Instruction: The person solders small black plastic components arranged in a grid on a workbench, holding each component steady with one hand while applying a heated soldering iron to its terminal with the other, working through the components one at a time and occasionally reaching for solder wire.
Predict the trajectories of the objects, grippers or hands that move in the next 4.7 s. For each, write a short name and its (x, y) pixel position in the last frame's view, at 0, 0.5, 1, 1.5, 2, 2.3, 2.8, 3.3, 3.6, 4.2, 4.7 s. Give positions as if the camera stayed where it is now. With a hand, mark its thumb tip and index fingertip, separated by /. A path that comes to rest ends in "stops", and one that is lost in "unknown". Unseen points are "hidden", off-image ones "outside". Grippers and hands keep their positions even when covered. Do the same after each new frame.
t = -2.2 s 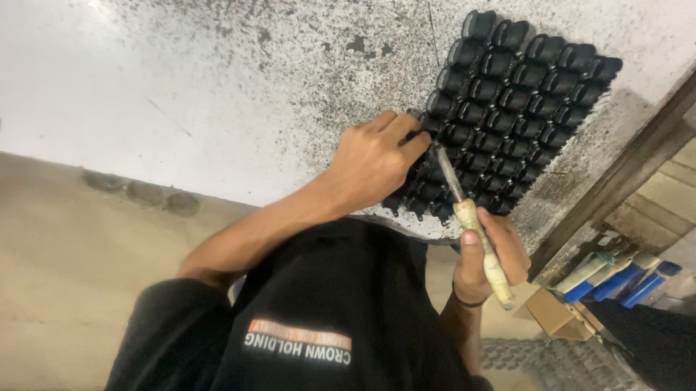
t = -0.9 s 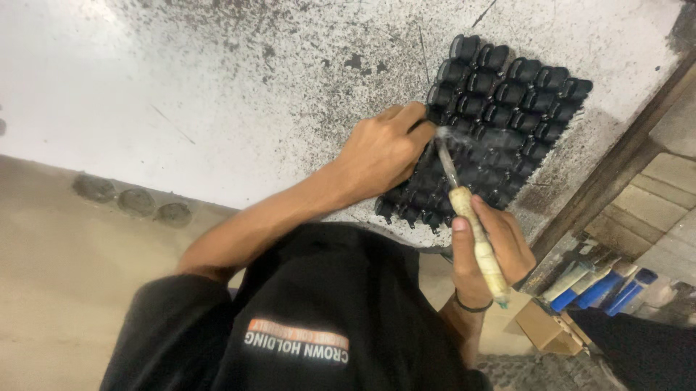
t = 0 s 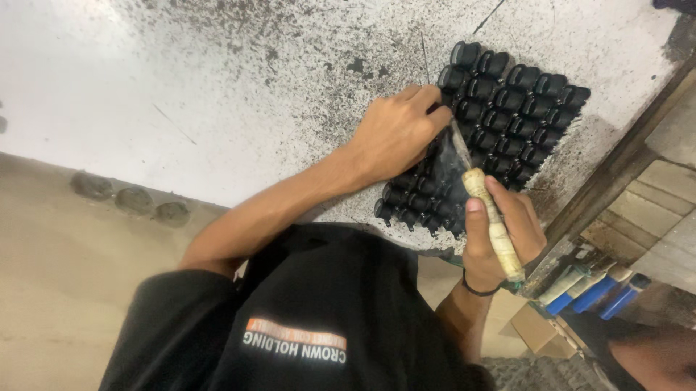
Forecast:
soldering iron with cream handle: (477, 191) (497, 174) (495, 171) (522, 163) (518, 143) (515, 142) (522, 126) (503, 135) (501, 135) (505, 123) (499, 118)
thin solder wire: hidden hidden hidden hidden hidden hidden (560, 5) (459, 62) (463, 63) hidden hidden
left hand: (424, 130)/(437, 117) (454, 79)/(480, 50) (436, 107)/(447, 94) (461, 99)/(483, 90) (442, 84)/(453, 71) (454, 80)/(468, 65) (519, 13)/outside (438, 64)/(443, 61) (440, 67)/(446, 61) (449, 42)/(473, 26) (449, 51)/(450, 48)
right hand: (474, 199)/(491, 182) (501, 190)/(514, 173) (494, 180)/(510, 164) (537, 175)/(543, 158) (529, 155)/(538, 138) (523, 152)/(532, 133) (539, 150)/(540, 129) (521, 154)/(524, 139) (514, 150)/(523, 134) (516, 143)/(524, 123) (514, 140)/(519, 121)

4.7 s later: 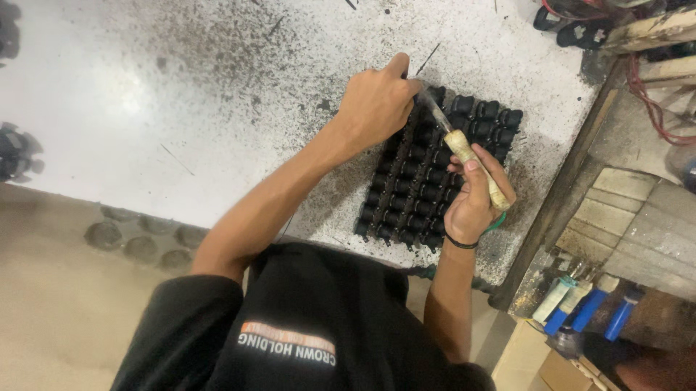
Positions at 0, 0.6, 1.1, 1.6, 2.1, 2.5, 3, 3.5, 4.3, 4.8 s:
soldering iron with cream handle: (459, 146) (463, 147) (462, 147) (461, 145) (459, 162) (449, 165) (450, 164) (449, 163) (450, 164) (480, 176)
left hand: (408, 95)/(409, 93) (407, 93)/(412, 90) (406, 90)/(405, 92) (409, 90)/(411, 86) (403, 80)/(415, 75) (389, 111)/(401, 105) (397, 113)/(405, 106) (397, 109)/(402, 108) (400, 109)/(404, 104) (409, 113)/(406, 111)
right hand: (475, 162)/(477, 147) (482, 161)/(480, 147) (480, 162)/(480, 146) (478, 162)/(477, 146) (476, 182)/(477, 165) (466, 181)/(466, 165) (466, 180)/(466, 166) (466, 179)/(465, 165) (465, 179)/(465, 166) (499, 198)/(501, 180)

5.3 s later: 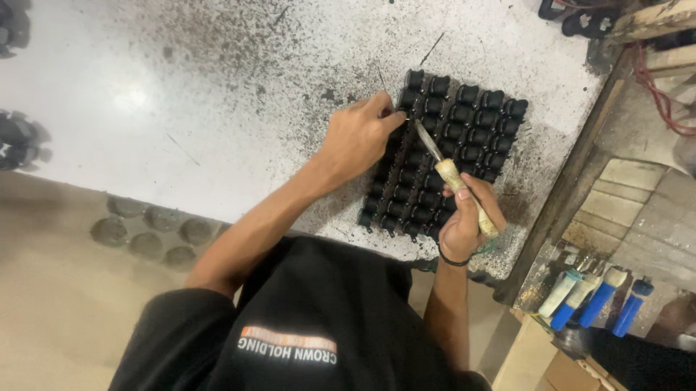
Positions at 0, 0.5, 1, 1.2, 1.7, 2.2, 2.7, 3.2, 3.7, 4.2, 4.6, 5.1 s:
soldering iron with cream handle: (449, 174) (448, 174) (453, 176) (451, 176) (455, 173) (474, 186) (445, 193) (445, 196) (446, 195) (442, 195) stops
thin solder wire: (406, 118) hidden hidden hidden hidden hidden (404, 137) hidden hidden hidden hidden hidden
left hand: (385, 126)/(402, 115) (398, 126)/(399, 124) (397, 127)/(400, 124) (397, 123)/(406, 119) (400, 122)/(404, 118) (408, 120)/(408, 117) (385, 143)/(397, 137) (393, 145)/(393, 144) (395, 145)/(394, 143) (393, 140)/(392, 141) (392, 138)/(393, 139) (397, 137)/(395, 135)
right hand: (465, 192)/(466, 178) (462, 192)/(463, 178) (471, 194)/(470, 178) (469, 192)/(468, 178) (471, 192)/(471, 176) (493, 207)/(492, 191) (460, 213)/(459, 197) (461, 213)/(461, 199) (463, 212)/(462, 197) (457, 214)/(457, 200) stops

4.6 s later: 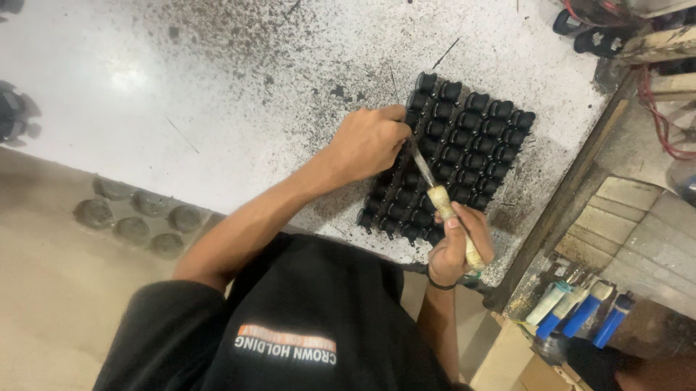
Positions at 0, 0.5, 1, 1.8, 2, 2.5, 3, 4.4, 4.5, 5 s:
soldering iron with cream handle: (440, 201) (440, 199) (441, 214) (434, 216) (436, 214) (434, 217) (435, 216) (431, 232) stops
thin solder wire: hidden hidden hidden hidden (400, 159) hidden hidden (393, 179) (392, 179) hidden
left hand: (396, 139)/(397, 140) (401, 138)/(400, 136) (397, 141)/(402, 131) (385, 171)/(396, 157) (383, 169)/(396, 159) (385, 164)/(395, 156) (390, 160)/(394, 154) (379, 186)/(387, 176) stops
right hand: (454, 221)/(458, 208) (451, 218)/(455, 206) (456, 236)/(456, 219) (446, 235)/(446, 220) (453, 235)/(451, 218) (447, 238)/(446, 222) (450, 235)/(449, 219) (448, 251)/(445, 234) (447, 253)/(445, 234) (440, 256)/(441, 238)

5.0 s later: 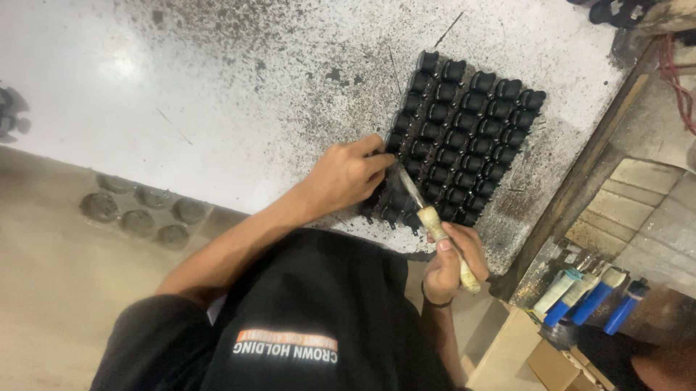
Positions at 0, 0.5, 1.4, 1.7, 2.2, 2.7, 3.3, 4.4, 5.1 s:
soldering iron with cream handle: (432, 222) (434, 222) (419, 242) (418, 242) (426, 237) (424, 237) (422, 242) (428, 251) (418, 260)
thin solder wire: hidden hidden (382, 181) (383, 181) (385, 181) hidden hidden hidden (379, 198)
left hand: (380, 172)/(389, 161) (383, 169)/(389, 160) (367, 191)/(377, 178) (374, 193)/(381, 180) (370, 190)/(381, 177) (373, 192)/(381, 177) (370, 191)/(380, 177) (362, 196)/(370, 183) (359, 211)/(372, 195)
right hand: (445, 244)/(446, 226) (450, 244)/(448, 229) (429, 263)/(435, 245) (430, 264)/(439, 248) (444, 259)/(443, 242) (440, 257)/(439, 240) (434, 263)/(442, 245) (444, 273)/(448, 258) (430, 282)/(436, 266)

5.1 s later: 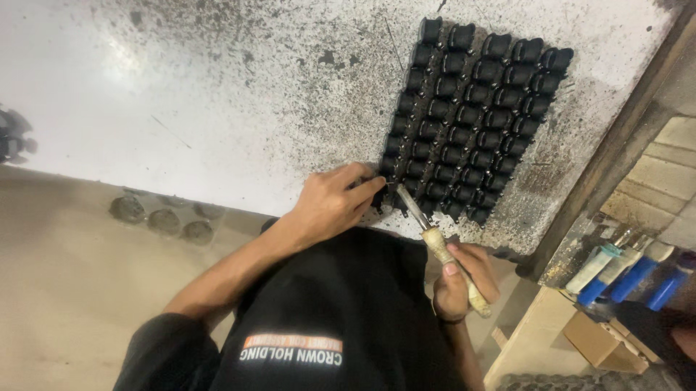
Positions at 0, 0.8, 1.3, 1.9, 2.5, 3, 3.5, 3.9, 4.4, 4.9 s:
soldering iron with cream handle: (437, 243) (438, 239) (439, 242) (439, 244) (472, 249) (432, 260) (434, 259) (428, 255) (425, 257) (433, 256)
thin solder wire: (390, 182) (391, 185) hidden hidden (396, 183) (382, 203) (383, 204) hidden hidden hidden
left hand: (371, 198)/(383, 181) (374, 203)/(386, 183) (374, 198)/(384, 182) (372, 196)/(388, 181) (383, 193)/(387, 179) (367, 217)/(377, 201) stops
right hand: (451, 265)/(457, 249) (457, 262)/(454, 243) (454, 263)/(456, 247) (453, 266)/(457, 247) (491, 279)/(499, 273) (448, 281)/(450, 261) (453, 280)/(455, 262) (446, 275)/(446, 257) (444, 276)/(445, 259) (451, 281)/(451, 262)

